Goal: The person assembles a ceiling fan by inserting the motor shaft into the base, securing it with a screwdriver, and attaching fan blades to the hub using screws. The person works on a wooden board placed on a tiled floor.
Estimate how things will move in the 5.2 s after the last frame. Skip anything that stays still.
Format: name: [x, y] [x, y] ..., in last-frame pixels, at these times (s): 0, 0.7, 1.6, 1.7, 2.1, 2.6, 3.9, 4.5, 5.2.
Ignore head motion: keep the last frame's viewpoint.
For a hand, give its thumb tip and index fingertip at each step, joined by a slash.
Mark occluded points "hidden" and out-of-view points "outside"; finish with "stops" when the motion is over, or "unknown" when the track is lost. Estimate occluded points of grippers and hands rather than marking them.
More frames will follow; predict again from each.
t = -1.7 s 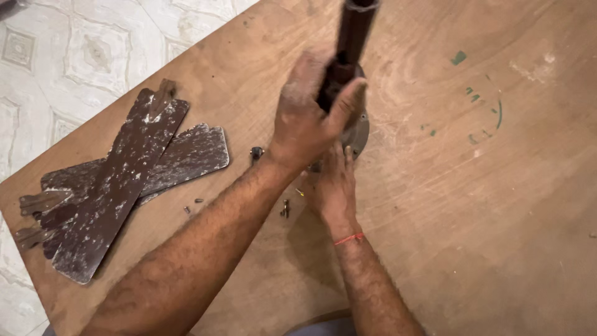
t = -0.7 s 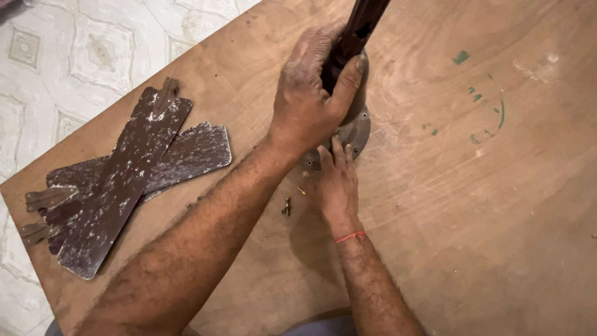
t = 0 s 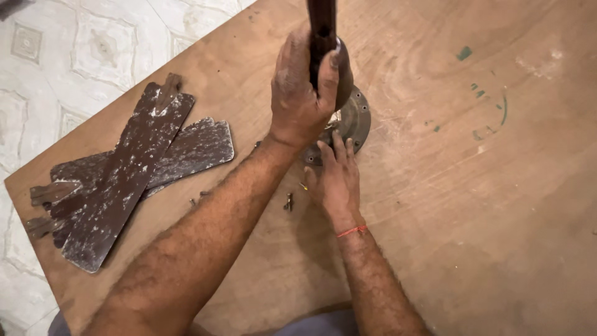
dark brown metal downrod: [323, 26] outside outside outside outside outside [325, 75] stops
dark brown cone canopy: [336, 78] [350, 70] [344, 79] [344, 79] [329, 85] [334, 122] stops
left hand: [335, 59]/[320, 33] [350, 31]/[340, 3] [343, 37]/[334, 0] [339, 26]/outside [315, 3]/outside [317, 21]/[314, 3] [315, 134]/[300, 113] [384, 253]/[391, 251] [306, 100]/[296, 79]
right hand: [308, 172]/[322, 142] [345, 139]/[360, 106] [348, 134]/[358, 96] [352, 132]/[360, 97] [352, 134]/[362, 101] [355, 131]/[360, 125] [376, 127]/[380, 120] [293, 162]/[294, 151] [339, 135]/[339, 126]

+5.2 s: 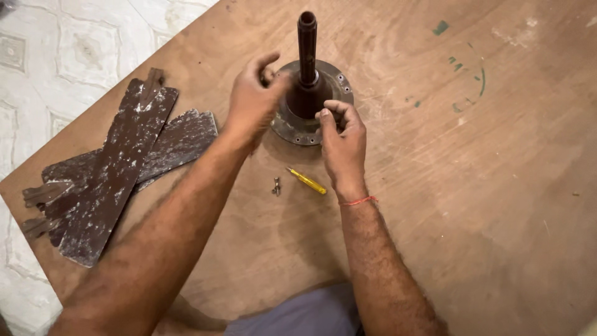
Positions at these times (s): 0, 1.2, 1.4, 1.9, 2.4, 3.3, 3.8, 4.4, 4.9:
dark brown metal downrod: [307, 47] [307, 44] [296, 50] [294, 47] [297, 53] [295, 53] [295, 53] [305, 48] [299, 48]
left hand: [289, 80]/[278, 61] [318, 73]/[309, 66] [312, 92]/[304, 70] [306, 87]/[300, 67] [307, 92]/[300, 68] [272, 88]/[279, 83] [295, 117]/[298, 101] [314, 75]/[309, 69] [311, 74]/[304, 65]
right hand: [324, 113]/[323, 105] [306, 143]/[322, 103] [305, 144]/[322, 105] [304, 138]/[319, 98] [300, 136]/[315, 96] [309, 118]/[315, 101] [300, 122]/[303, 114] [310, 112]/[313, 109] [317, 86]/[320, 85]

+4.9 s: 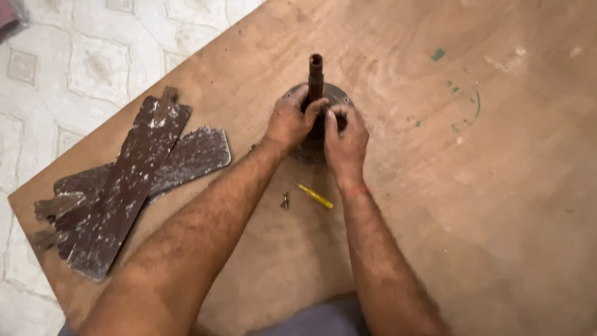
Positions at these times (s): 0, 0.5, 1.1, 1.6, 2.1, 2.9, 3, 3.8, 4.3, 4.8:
left hand: [325, 100]/[318, 92] [323, 104]/[323, 96] [320, 120]/[318, 90] stops

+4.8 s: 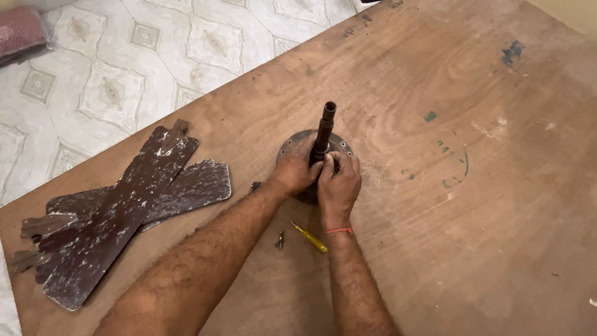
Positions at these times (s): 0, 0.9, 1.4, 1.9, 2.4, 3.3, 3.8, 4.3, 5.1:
dark brown metal downrod: [326, 129] [329, 128] [326, 127] [322, 133] [320, 123] [314, 122] stops
yellow screwdriver: [312, 238] [312, 238] [303, 229] [331, 177] stops
right hand: [329, 157]/[331, 156] [334, 161]/[335, 160] [311, 235]/[313, 231] [335, 181]/[337, 171] stops

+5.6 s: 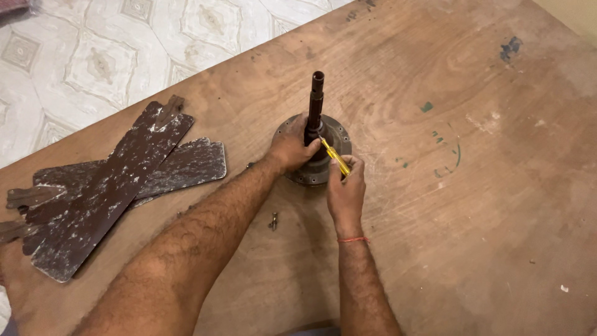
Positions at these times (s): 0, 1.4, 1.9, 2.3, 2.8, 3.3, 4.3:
right hand: [339, 158]/[339, 161] [332, 157]/[336, 157] [333, 157]/[337, 159] [340, 155]/[330, 170] [336, 158]/[328, 166] [332, 158]/[336, 161] [326, 157]/[322, 164]

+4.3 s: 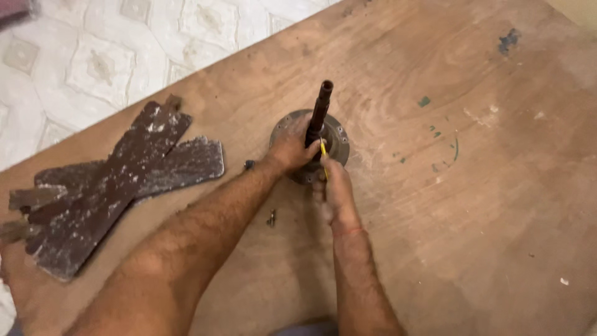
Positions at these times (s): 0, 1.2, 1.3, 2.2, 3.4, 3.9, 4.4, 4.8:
yellow screwdriver: [325, 157] [325, 152] [328, 159] [327, 157] [331, 157] [327, 157] [327, 155] [343, 153]
right hand: [326, 157]/[322, 165] [327, 157]/[323, 164] [326, 156]/[330, 161] [333, 153]/[319, 162] [331, 155]/[330, 157] [333, 158]/[322, 164] [336, 156]/[323, 165] [350, 155]/[337, 163]

